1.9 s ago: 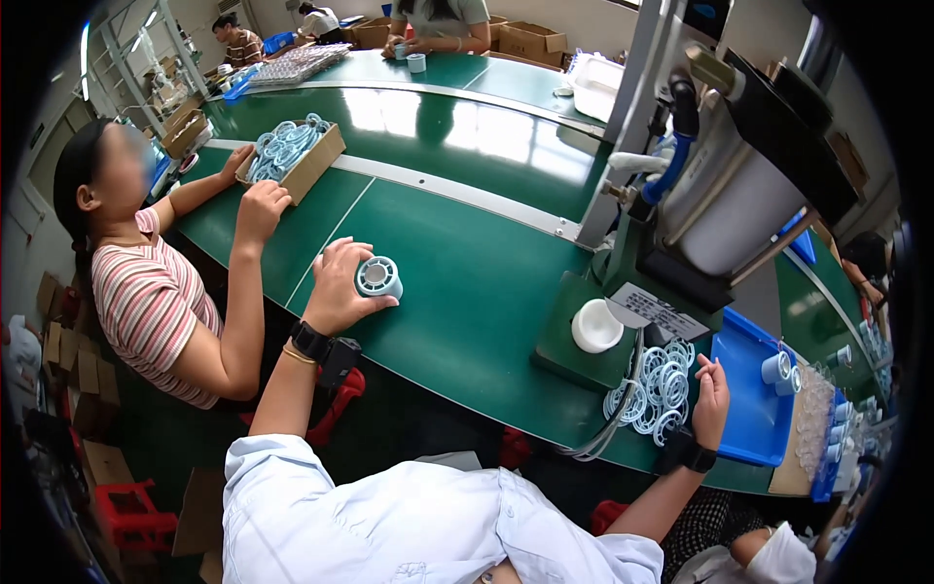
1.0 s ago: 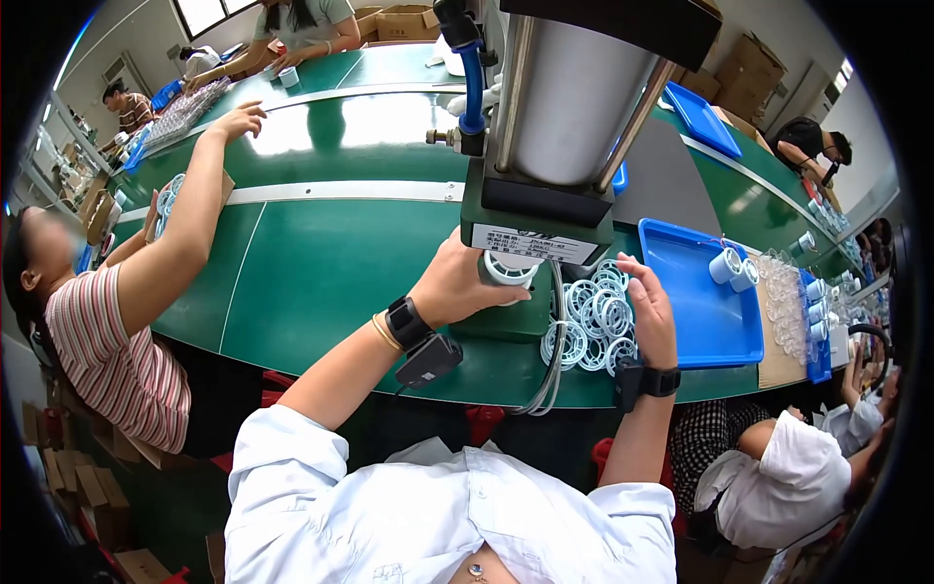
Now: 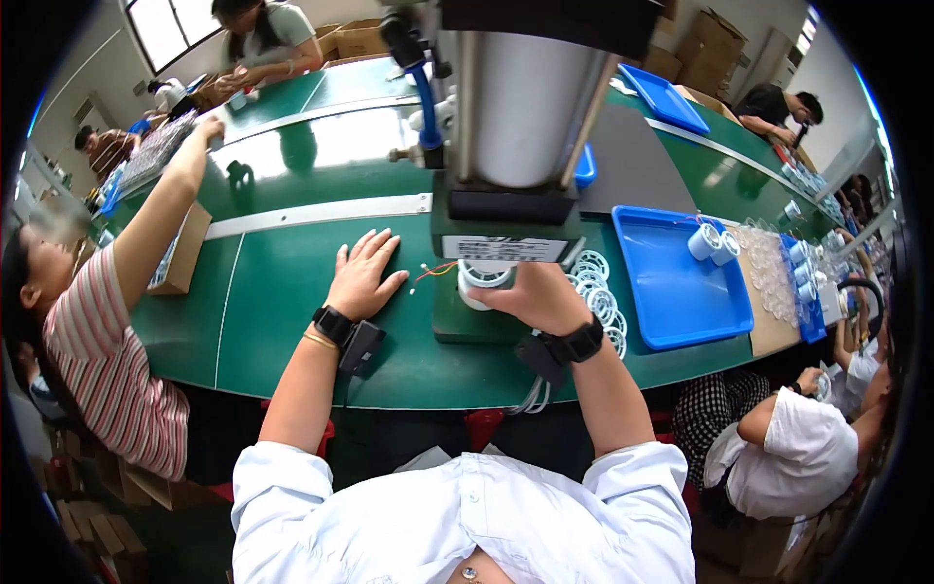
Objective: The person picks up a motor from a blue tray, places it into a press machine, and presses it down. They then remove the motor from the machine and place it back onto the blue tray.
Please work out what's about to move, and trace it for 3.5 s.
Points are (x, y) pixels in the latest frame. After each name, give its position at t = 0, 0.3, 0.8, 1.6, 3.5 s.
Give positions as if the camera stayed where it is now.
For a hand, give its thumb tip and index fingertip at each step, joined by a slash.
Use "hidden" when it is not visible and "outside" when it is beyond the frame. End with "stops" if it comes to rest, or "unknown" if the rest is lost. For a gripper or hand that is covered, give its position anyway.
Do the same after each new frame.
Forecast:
light blue cylindrical motor: (486, 277) (597, 236) (677, 232) stops
left hand: (399, 278)/(389, 242) (383, 284)/(377, 253) (382, 279)/(377, 259) (385, 282)/(379, 258) (403, 282)/(396, 245)
right hand: (479, 285)/(486, 258) (585, 246)/(602, 215) (674, 246)/(699, 220) (702, 237)/(719, 227) (622, 273)/(625, 272)

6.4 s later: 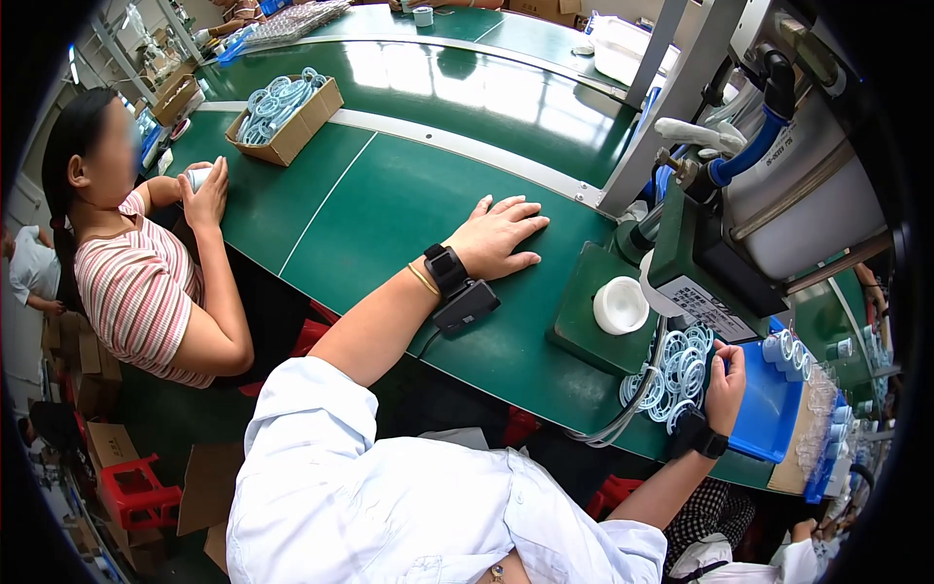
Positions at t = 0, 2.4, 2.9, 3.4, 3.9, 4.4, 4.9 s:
light blue cylindrical motor: (198, 178) (198, 178) (198, 178) (198, 178) (198, 178) (198, 178) (696, 321)

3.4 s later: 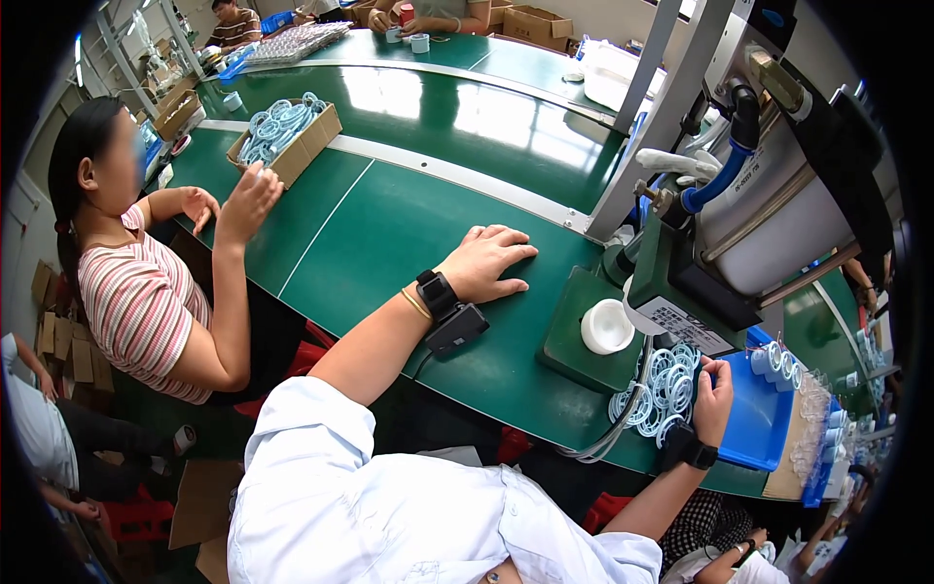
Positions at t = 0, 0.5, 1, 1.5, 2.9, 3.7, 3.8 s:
light blue cylindrical motor: (211, 185) (211, 185) (211, 185) (646, 325) (677, 347) (767, 355) (766, 353)
left hand: (521, 287)/(535, 251) (483, 244)/(488, 214) (338, 257)/(333, 213) (560, 324)/(567, 271) (518, 272)/(524, 234) (503, 270)/(508, 239) (502, 270)/(508, 238)
right hand: (706, 372)/(708, 375) (706, 371)/(707, 373) (707, 375)/(709, 377) (709, 369)/(715, 355) (603, 339)/(618, 301) (743, 347)/(764, 334) (741, 350)/(757, 335)

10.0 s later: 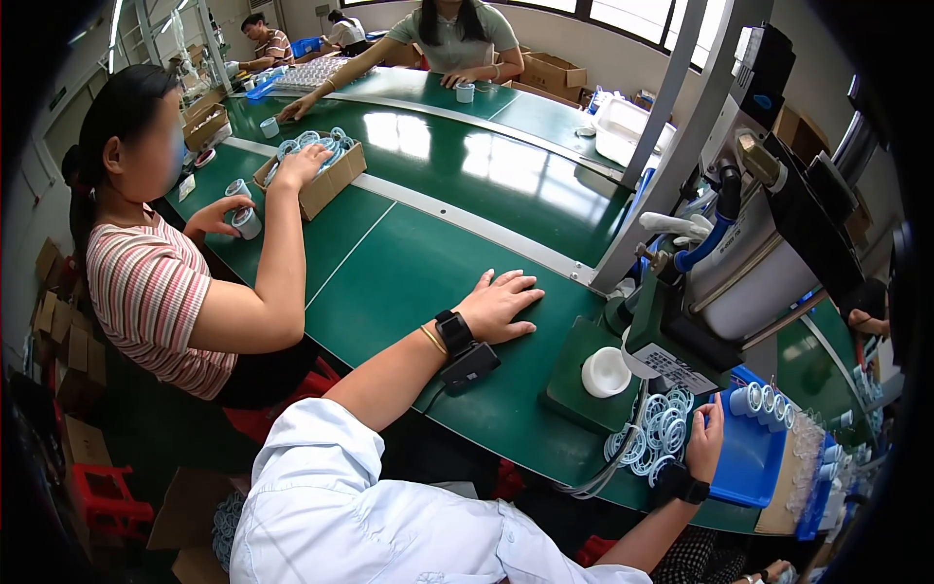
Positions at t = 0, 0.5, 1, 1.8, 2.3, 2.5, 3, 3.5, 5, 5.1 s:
light blue cylindrical motor: (247, 222) (247, 222) (247, 222) (247, 222) (247, 222) (247, 222) (247, 222) (247, 222) (611, 362) (607, 364)

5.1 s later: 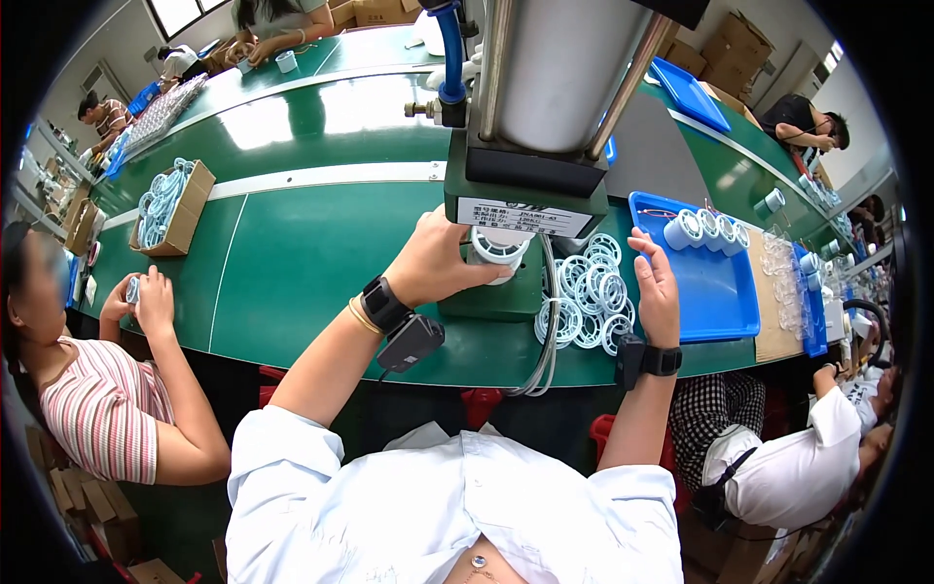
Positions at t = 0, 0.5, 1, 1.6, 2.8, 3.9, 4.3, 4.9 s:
light blue cylindrical motor: (498, 248) (499, 259) (499, 259) (575, 216) (661, 219) stops
light blue cylindrical motor: (133, 289) (133, 289) (133, 289) (133, 289) (133, 289) (499, 248) (500, 255) (500, 255)
left hand: (505, 274)/(503, 223) (400, 236)/(393, 200) (398, 249)/(393, 211) (390, 251)/(388, 216) (324, 231)/(319, 203) (508, 272)/(498, 224) (480, 254)/(470, 203) unknown
right hand: (638, 257)/(630, 245) (574, 260)/(574, 238) (572, 261)/(570, 242) (555, 240)/(575, 197) (636, 259)/(629, 247) (631, 259)/(624, 264) (578, 252)/(576, 239) (567, 255)/(566, 235)

